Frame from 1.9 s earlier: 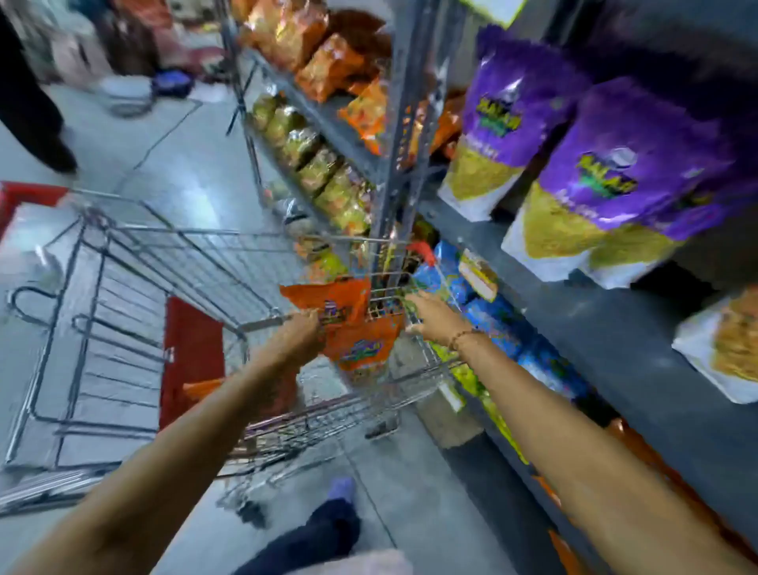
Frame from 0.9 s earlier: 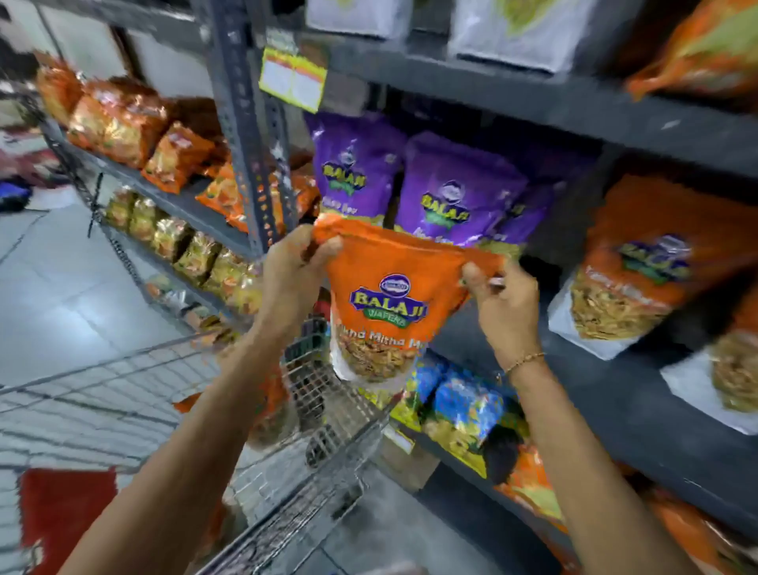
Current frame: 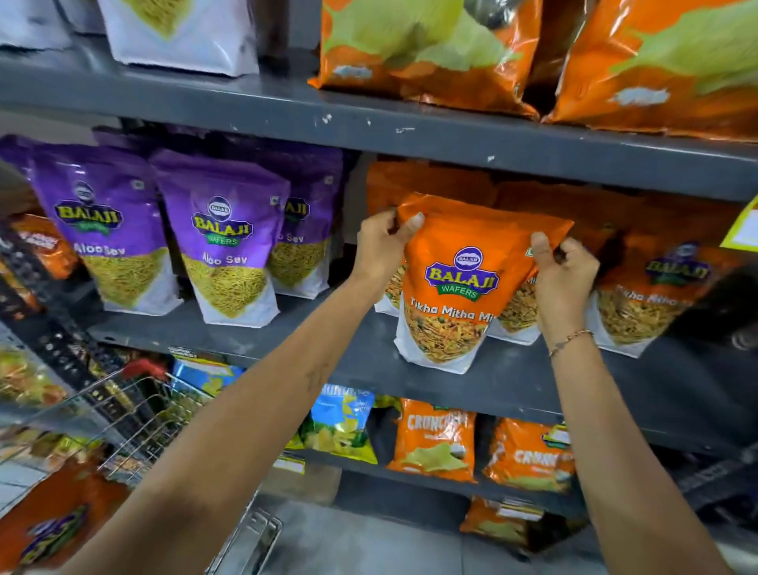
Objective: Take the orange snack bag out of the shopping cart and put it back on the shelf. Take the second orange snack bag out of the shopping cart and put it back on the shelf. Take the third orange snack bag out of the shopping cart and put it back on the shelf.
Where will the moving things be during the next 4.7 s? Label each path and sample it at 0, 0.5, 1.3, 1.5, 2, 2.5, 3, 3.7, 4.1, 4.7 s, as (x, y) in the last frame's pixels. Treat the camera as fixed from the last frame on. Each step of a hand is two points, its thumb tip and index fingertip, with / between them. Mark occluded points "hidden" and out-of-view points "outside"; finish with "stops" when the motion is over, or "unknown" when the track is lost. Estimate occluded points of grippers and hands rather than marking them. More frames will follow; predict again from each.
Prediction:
orange Balaji snack bag: (53, 528) (53, 528) (33, 535) (33, 538) (12, 418) (342, 345) (612, 335) (638, 320) (636, 311) (636, 311)
left hand: (419, 215)/(420, 222) (292, 296)/(295, 295) outside outside outside (292, 248)/(295, 262) (565, 253)/(550, 276) (586, 280)/(566, 263) (334, 342)/(343, 345) outside
right hand: (535, 232)/(537, 256) (351, 310)/(354, 311) (71, 475)/(61, 471) (91, 469)/(79, 481) (99, 346)/(141, 356) (437, 303)/(435, 308) (726, 269)/(703, 297) (736, 282)/(739, 281) (430, 337)/(428, 342) outside

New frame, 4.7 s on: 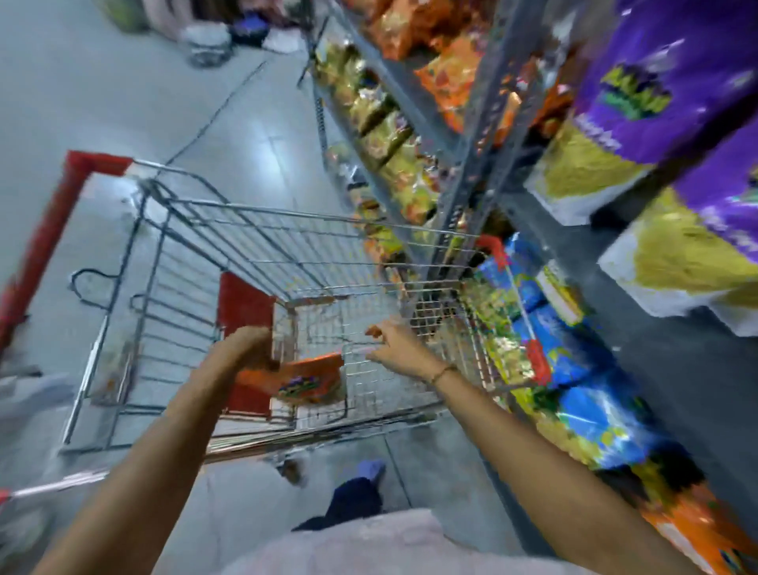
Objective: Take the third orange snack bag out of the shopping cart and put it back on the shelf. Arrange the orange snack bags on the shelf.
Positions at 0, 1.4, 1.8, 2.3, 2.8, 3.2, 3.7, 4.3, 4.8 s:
orange Balaji snack bag: (298, 382) outside hidden hidden hidden hidden hidden hidden hidden
left hand: (277, 373)/(256, 359) outside unknown

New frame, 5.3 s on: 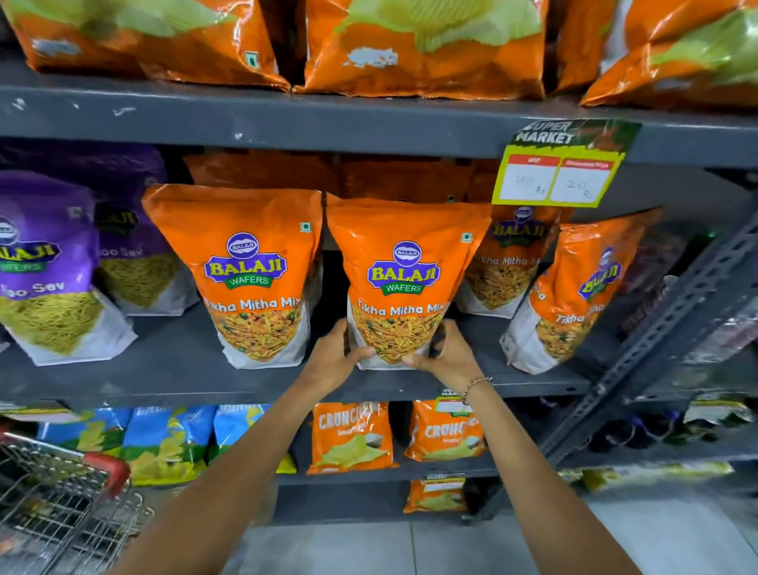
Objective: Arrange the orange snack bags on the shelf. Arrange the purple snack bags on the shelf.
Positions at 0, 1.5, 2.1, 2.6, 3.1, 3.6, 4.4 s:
orange Balaji snack bag: (403, 281) (388, 289) (388, 289) (388, 289) (388, 289) (388, 289) hidden
orange Balaji snack bag: (578, 290) (523, 281) (512, 300) (512, 300) hidden hidden hidden
purple Balaji Aloo Sev bag: (41, 268) (41, 268) (41, 268) (41, 268) (54, 262) (104, 268) (126, 264)
left hand: (377, 346)/(353, 318) (508, 347)/(474, 309) (431, 350)/(438, 355) (58, 375)/(56, 384) (57, 352)/(48, 337) (83, 358)/(70, 328) outside
right hand: (403, 358)/(428, 323) (525, 359)/(541, 322) (476, 353)/(474, 356) (157, 366)/(153, 362) (73, 342)/(105, 315) (112, 347)/(146, 313) outside

